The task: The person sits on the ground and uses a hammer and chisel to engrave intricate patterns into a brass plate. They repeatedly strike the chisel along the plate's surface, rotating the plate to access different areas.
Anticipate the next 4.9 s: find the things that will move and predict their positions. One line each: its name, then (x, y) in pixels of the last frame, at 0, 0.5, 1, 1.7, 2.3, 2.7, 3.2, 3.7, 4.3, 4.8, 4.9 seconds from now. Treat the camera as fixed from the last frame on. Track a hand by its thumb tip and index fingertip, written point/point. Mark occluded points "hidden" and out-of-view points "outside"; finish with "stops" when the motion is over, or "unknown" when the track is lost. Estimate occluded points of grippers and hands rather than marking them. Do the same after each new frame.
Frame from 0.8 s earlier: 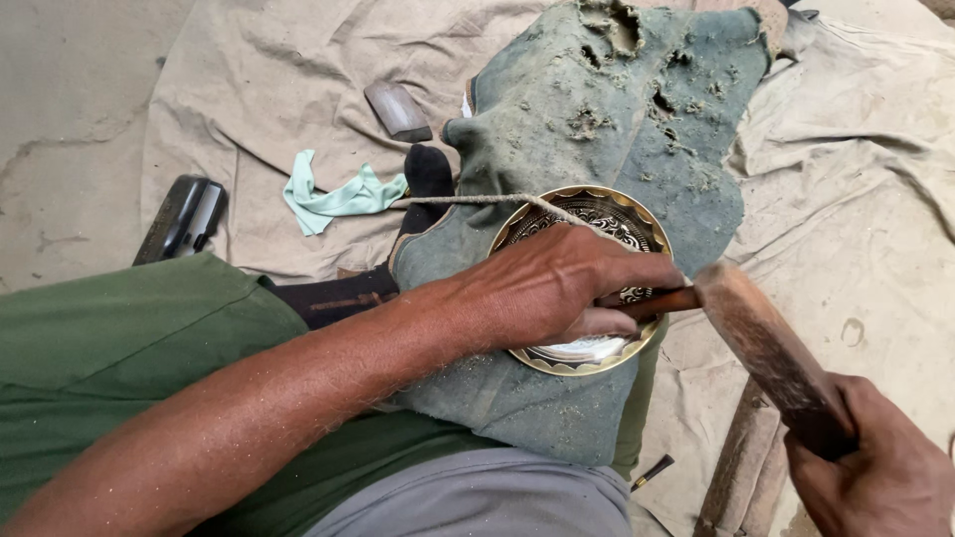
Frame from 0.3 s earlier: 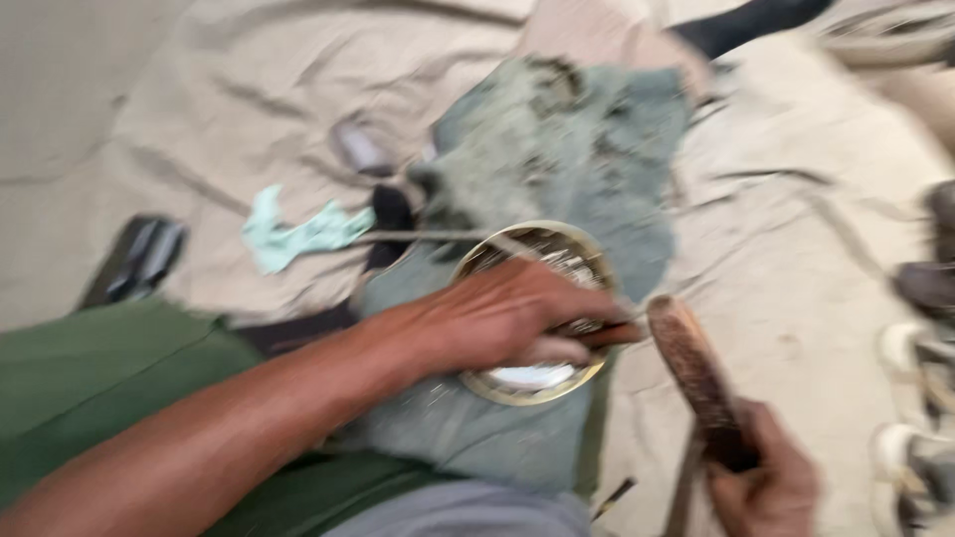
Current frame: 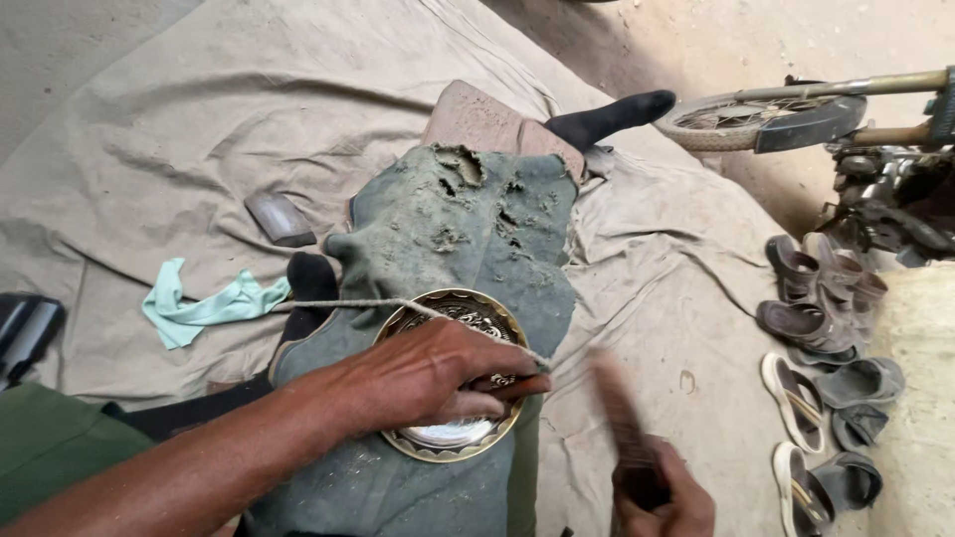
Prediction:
small brown chisel: (515, 389) (527, 391) (533, 395) (539, 397) (538, 399) (552, 376) (517, 358) (519, 366) (518, 370) (527, 384) (526, 386)
wooden mallet stick: (627, 430) (621, 434) (644, 458) (696, 495) (661, 469) (700, 514) (645, 377) (667, 372) (648, 393) (697, 441) (631, 417)
left hand: (501, 419)/(533, 376) (508, 427)/(550, 382) (514, 427)/(557, 379) (513, 427)/(558, 382) (512, 431)/(556, 384) (526, 420)/(565, 368) (511, 395)/(527, 333) (510, 405)/(529, 342) (508, 412)/(538, 356) (511, 416)/(542, 366) (510, 419)/(543, 375)
right hand: (632, 474)/(657, 447) (622, 496)/(636, 472) (624, 501)/(639, 477) (630, 493)/(655, 478) (625, 510)/(638, 484) (625, 501)/(650, 494) (649, 455)/(660, 419) (647, 436)/(655, 412) (637, 468)/(648, 440) (664, 454)/(669, 426) (649, 486)/(654, 448)

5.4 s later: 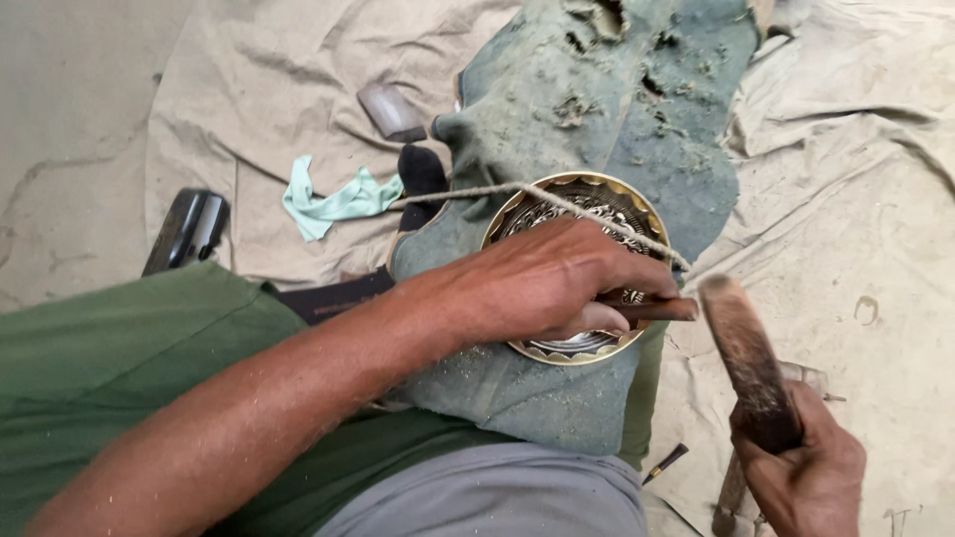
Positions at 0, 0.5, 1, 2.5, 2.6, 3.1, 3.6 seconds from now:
engraved brass plate: (577, 268) (577, 268) (577, 268) (577, 276) (583, 303) (549, 385) (554, 386)
small brown chisel: (654, 310) (652, 291) (649, 318) (468, 250) (470, 279) (493, 326) (502, 331)
wooden mallet stick: (749, 362) (835, 366) (768, 363) hidden hidden hidden hidden
left hand: (635, 346)/(679, 307) (630, 332)/(668, 274) (625, 349)/(661, 309) (501, 254)/(487, 243) (501, 276)/(481, 274) (526, 327)/(506, 313) (537, 330)/(513, 316)
right hand: (766, 409)/(780, 385) (733, 416)/(761, 383) (747, 419)/(770, 390) (643, 299)/(644, 288) (646, 309)/(644, 300) (562, 435)/(572, 436) (569, 438)/(573, 429)

